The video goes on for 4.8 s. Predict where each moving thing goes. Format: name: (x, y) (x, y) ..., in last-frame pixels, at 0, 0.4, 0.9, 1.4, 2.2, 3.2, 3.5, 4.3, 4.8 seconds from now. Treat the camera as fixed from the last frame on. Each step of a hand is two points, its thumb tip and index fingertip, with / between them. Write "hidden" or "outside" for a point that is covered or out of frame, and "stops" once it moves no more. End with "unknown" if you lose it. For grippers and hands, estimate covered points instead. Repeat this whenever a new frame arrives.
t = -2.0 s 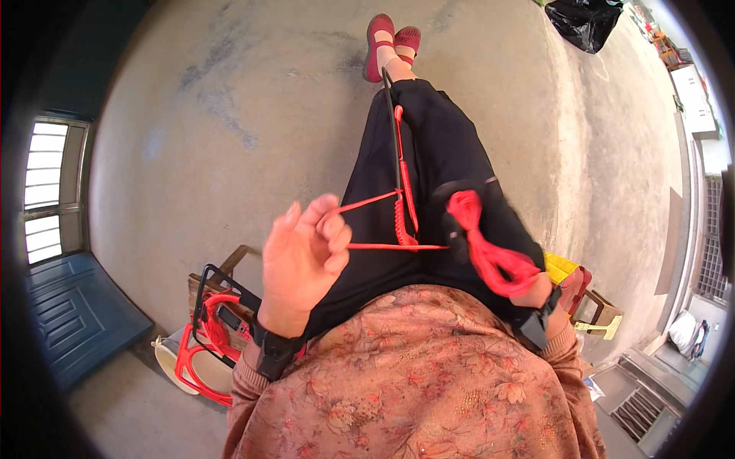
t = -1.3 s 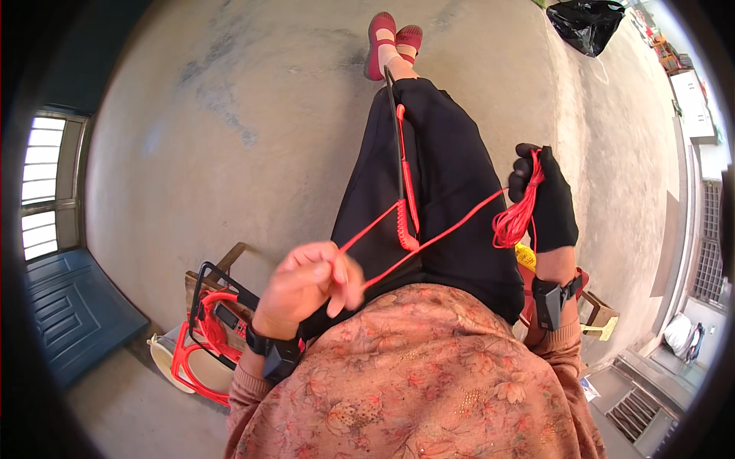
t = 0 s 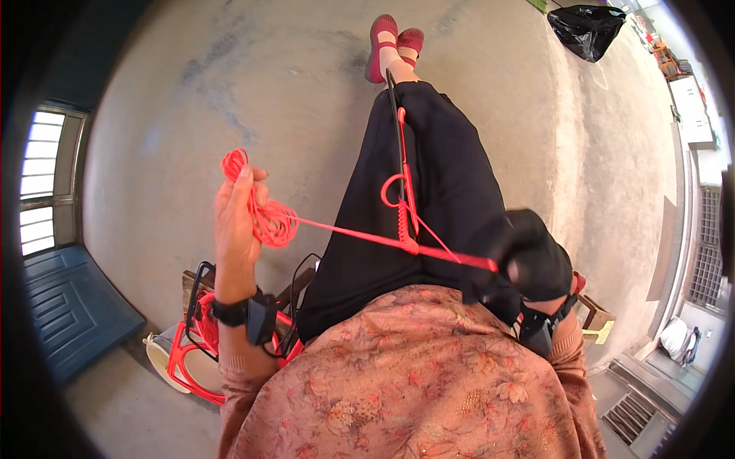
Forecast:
bundle of red cord: (260, 207) (386, 197) (303, 173) (493, 191) (410, 237) (387, 196) (245, 209) (380, 192) (392, 203)
left hand: (241, 168)/(256, 174) (401, 218)/(387, 201) (309, 177)/(311, 161) (377, 195)/(402, 176) (295, 305)/(302, 317) (384, 198)/(386, 199) (196, 189)/(218, 181) (386, 218)/(372, 189) (378, 209)/(379, 200)
right hand: (502, 269)/(486, 263) (493, 301)/(490, 298) (473, 177)/(470, 164) (511, 185)/(493, 165) (397, 255)/(403, 234) (427, 195)/(432, 155) (410, 188)/(415, 140) (482, 220)/(478, 207) (422, 211)/(412, 198)

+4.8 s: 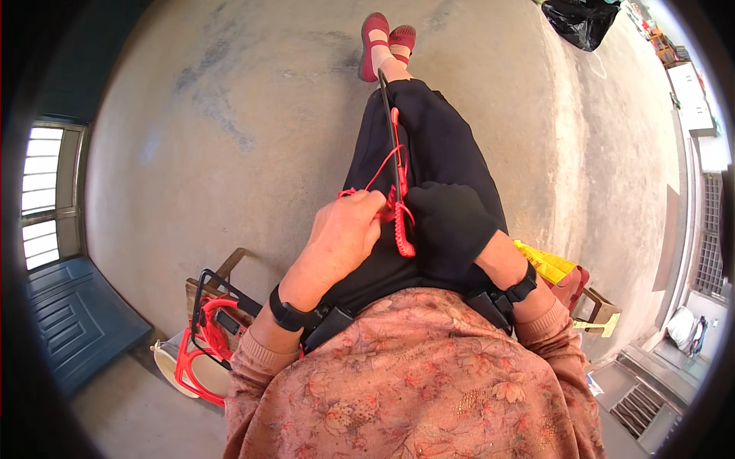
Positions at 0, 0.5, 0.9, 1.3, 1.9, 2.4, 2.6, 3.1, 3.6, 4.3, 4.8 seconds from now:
bundle of red cord: (388, 204) (402, 193) (524, 261) (409, 244) (406, 255) (434, 222) (467, 188) (409, 214) (405, 208) (431, 112) (401, 121)
left hand: (374, 211)/(374, 202) (374, 191)/(376, 179) (283, 178)/(342, 166) (319, 287)/(331, 286) (389, 200)/(399, 210) (357, 205)/(372, 218) (319, 200)/(348, 179) (397, 220)/(399, 210) (368, 193)/(367, 175) (495, 257)/(495, 268) (501, 257)/(505, 278)
right hand: (419, 211)/(408, 198) (437, 199)/(431, 180) (516, 228)/(495, 204) (397, 262)/(405, 238) (400, 262)/(401, 236) (424, 247)/(425, 210) (469, 172)/(468, 159) (411, 207)/(408, 183) (412, 177)/(409, 168) (440, 105)/(447, 93) (389, 160)/(376, 146)

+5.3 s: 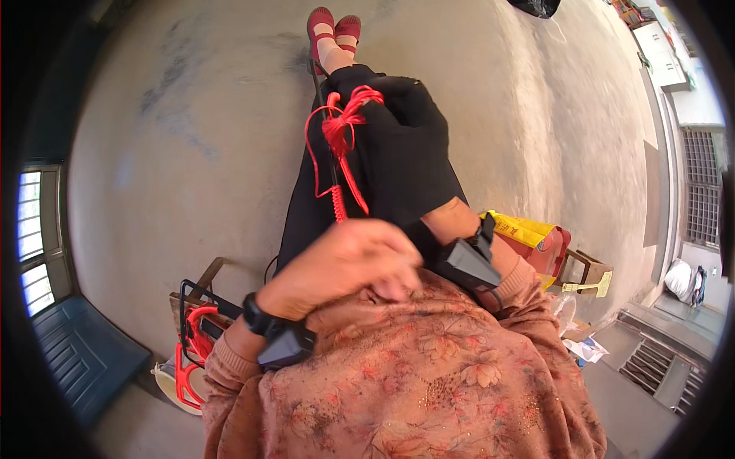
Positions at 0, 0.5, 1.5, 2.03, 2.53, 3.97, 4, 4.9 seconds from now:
bundle of red cord: (346, 118) (349, 144) (212, 212) (316, 187) (269, 174) (440, 190) (445, 186) (198, 239)
left hand: (405, 253)/(411, 257) (297, 168)/(298, 151) (168, 187)/(197, 174) (345, 206)/(329, 187) (270, 192)/(264, 171) (281, 255)/(293, 278) (273, 244)/(292, 257) (158, 210)/(179, 188)
right hand: (366, 108)/(368, 91) (382, 135)/(384, 114) (325, 189)/(307, 145) (398, 222)/(391, 232) (386, 167)/(383, 145) (436, 136)/(417, 146) (441, 131)/(422, 140) (333, 170)/(323, 131)

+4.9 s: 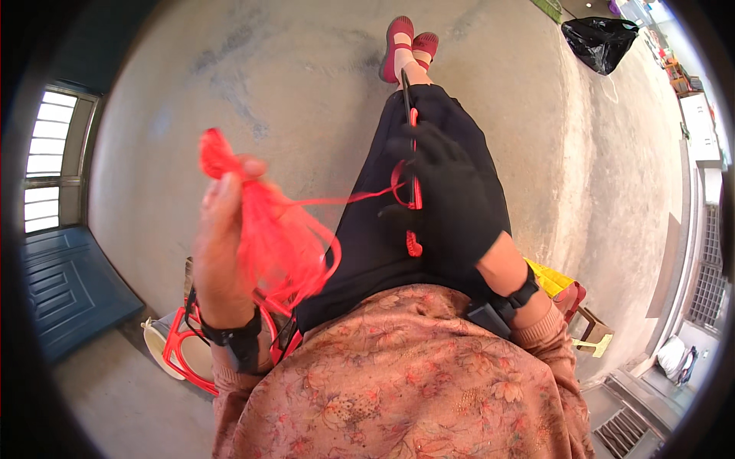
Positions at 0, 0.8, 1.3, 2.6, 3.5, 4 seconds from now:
bundle of red cord: (262, 218) (384, 206) (404, 206) (516, 195) (121, 246) (402, 206)
left hand: (226, 176)/(253, 160) (384, 217)/(378, 196) (382, 208)/(390, 188) (319, 212)/(347, 208) (85, 209)/(95, 214) (412, 229)/(394, 196)
right hand: (407, 186)/(408, 147) (466, 199)/(459, 195) (432, 212)/(427, 203) (535, 163)/(517, 162) (396, 185)/(400, 145) (449, 227)/(451, 240)

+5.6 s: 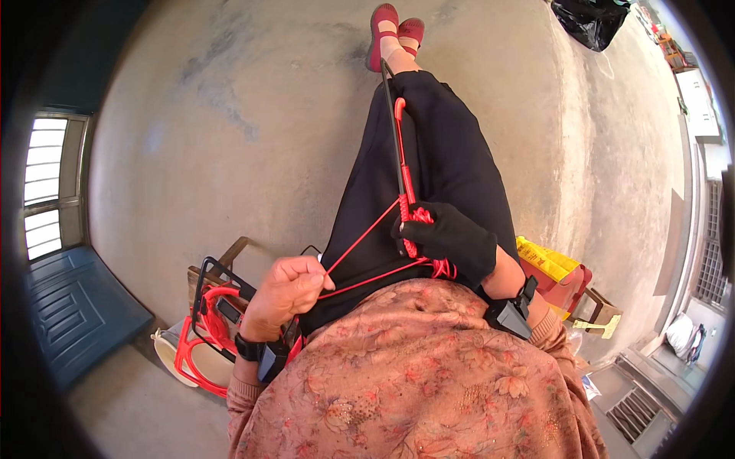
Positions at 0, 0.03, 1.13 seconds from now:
bundle of red cord: (431, 241) (431, 241) (259, 202)
left hand: (314, 264)/(324, 272) (313, 267)/(322, 278) (211, 175)/(241, 169)
right hand: (400, 230)/(395, 233) (401, 224)/(398, 231) (400, 173)/(407, 134)

